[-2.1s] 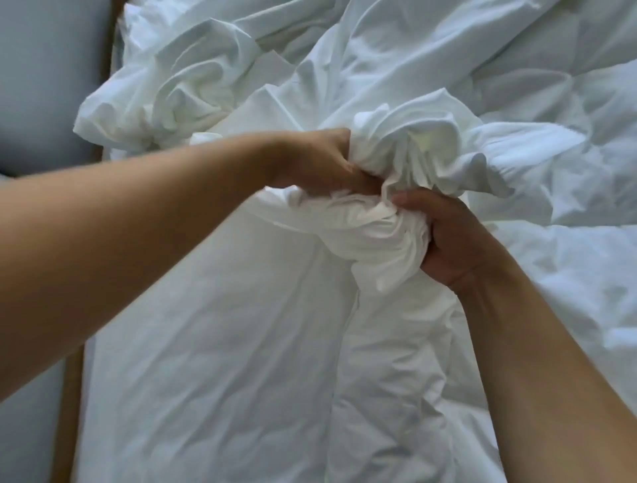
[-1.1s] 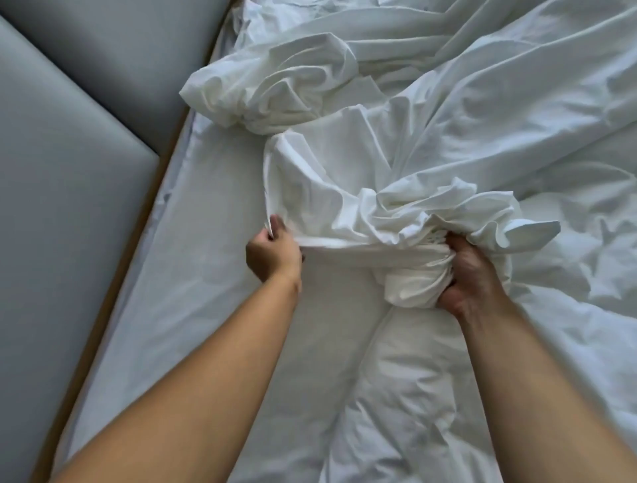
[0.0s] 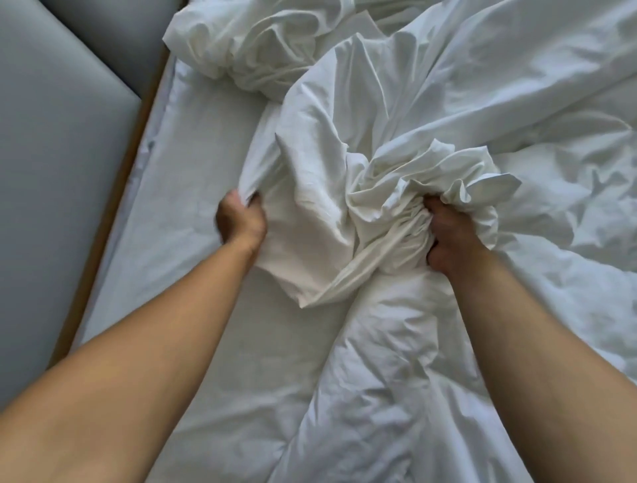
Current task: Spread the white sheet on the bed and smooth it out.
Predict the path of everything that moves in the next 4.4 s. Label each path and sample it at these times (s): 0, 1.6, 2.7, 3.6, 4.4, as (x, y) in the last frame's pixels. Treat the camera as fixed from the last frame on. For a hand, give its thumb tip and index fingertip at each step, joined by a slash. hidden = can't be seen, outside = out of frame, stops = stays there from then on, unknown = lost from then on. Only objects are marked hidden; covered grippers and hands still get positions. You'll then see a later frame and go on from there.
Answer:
white sheet: (398, 124) (391, 74) outside (475, 4) outside
left hand: (256, 197)/(249, 204) (295, 187)/(282, 210) unknown
right hand: (416, 193)/(411, 193) (409, 196)/(417, 197) (460, 150)/(464, 167) (479, 188)/(475, 191) (459, 198)/(458, 206)

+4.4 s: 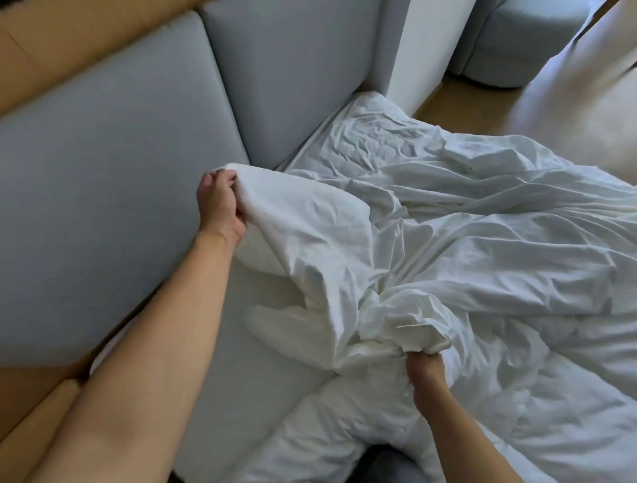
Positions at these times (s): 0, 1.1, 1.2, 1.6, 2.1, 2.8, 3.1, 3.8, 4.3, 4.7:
white sheet: (423, 249) (415, 244) (418, 246) (424, 250) (421, 253) (459, 250) (486, 258) (501, 273) (498, 272) (492, 269)
left hand: (238, 177)/(231, 177) (388, 352)/(393, 352) (389, 354)/(393, 354) (273, 220)/(285, 211) (221, 171)/(222, 154) (479, 320)/(453, 326) (497, 337)/(451, 345) (439, 323)/(440, 332) (441, 349)/(438, 346) (435, 358)/(438, 349)
right hand: (408, 343)/(407, 347) (388, 333)/(389, 335) (387, 335)/(390, 332) (402, 344)/(402, 337) (402, 350)/(405, 348) (420, 354)/(412, 337) (430, 351)/(423, 340) (475, 331)/(451, 322) (473, 331)/(445, 328) (447, 347)/(439, 338)

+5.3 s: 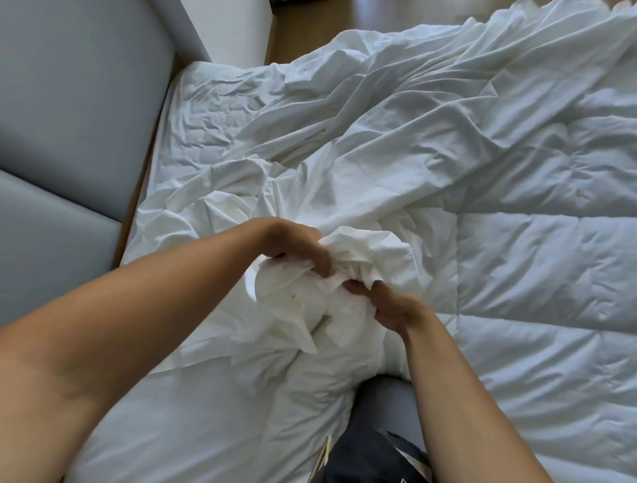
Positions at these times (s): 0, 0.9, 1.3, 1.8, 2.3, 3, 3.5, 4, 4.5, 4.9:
left hand: (324, 281)/(327, 273) (324, 290)/(328, 284) (324, 271)/(326, 268) (329, 271)/(332, 270) (333, 293)/(335, 285) (336, 310)/(338, 299) (337, 250)/(339, 255) (331, 282)/(337, 278) (324, 300)/(328, 291) (336, 271)/(337, 278)
right hand: (345, 278)/(339, 275) (341, 271)/(334, 269) (328, 302)/(330, 279) (329, 315)/(337, 294) (355, 277)/(346, 273) (355, 294)/(352, 284) (334, 295)/(333, 279) (357, 271)/(349, 264) (356, 285)/(352, 269) (368, 265)/(363, 254)

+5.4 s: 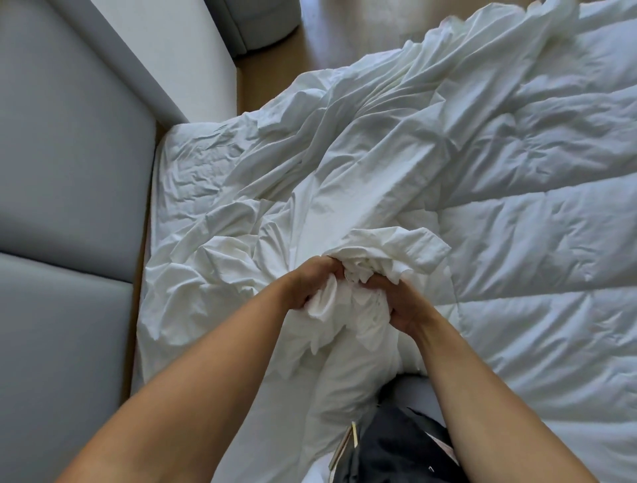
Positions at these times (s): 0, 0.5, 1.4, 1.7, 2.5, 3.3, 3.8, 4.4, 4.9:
white sheet: (328, 204) (338, 201) (339, 202) (344, 201) (344, 201) (341, 203) (344, 199) (344, 203) (341, 207)
left hand: (344, 278)/(351, 279) (354, 285)/(352, 283) (340, 315)/(339, 302) (342, 291)/(344, 287) (332, 294)/(338, 295) (322, 308)/(330, 304) (341, 255)/(345, 258) (326, 284)/(331, 286) (329, 312)/(338, 302)
right hand: (358, 281)/(348, 268) (358, 303)/(353, 289) (361, 299)/(356, 287) (367, 291)/(357, 276) (362, 279)/(359, 271) (357, 291)/(351, 277) (349, 308)/(342, 291) (355, 309)/(346, 290) (356, 299)/(350, 285)

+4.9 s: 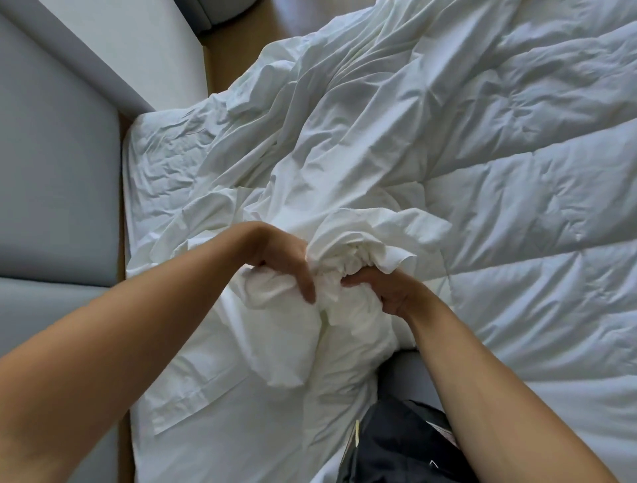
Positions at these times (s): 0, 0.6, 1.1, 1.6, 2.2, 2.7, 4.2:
left hand: (309, 303)/(320, 290) (314, 260)/(317, 268) (305, 262)/(320, 258) (316, 301)/(324, 296) (323, 254)/(325, 260) (318, 248)/(329, 256) (305, 279)/(316, 283)
right hand: (338, 286)/(331, 272) (329, 305)/(324, 284) (330, 288)/(320, 272) (341, 292)/(332, 279) (339, 294)/(344, 294) (340, 283)/(329, 279) (356, 266)/(342, 251)

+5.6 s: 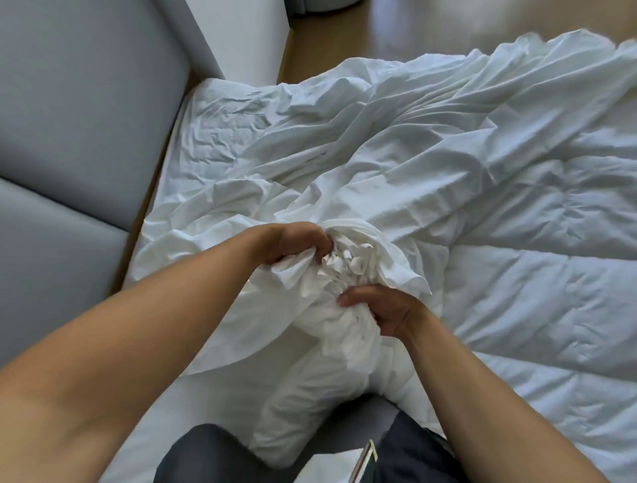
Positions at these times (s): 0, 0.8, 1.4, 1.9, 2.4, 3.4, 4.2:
white sheet: (343, 194) (312, 218) (326, 211) (331, 197) (351, 201) (354, 201) (352, 190)
left hand: (321, 262)/(324, 270) (279, 293)/(288, 298) (319, 248)/(327, 256) (300, 262)/(306, 268) (351, 234)/(357, 248) (342, 238)/(354, 252) (324, 277)/(328, 278)
right hand: (334, 302)/(320, 292) (324, 292)/(319, 277) (316, 288)/(305, 265) (341, 262)/(332, 251) (344, 283)/(338, 265) (341, 281)/(331, 269) (366, 256)/(369, 246)

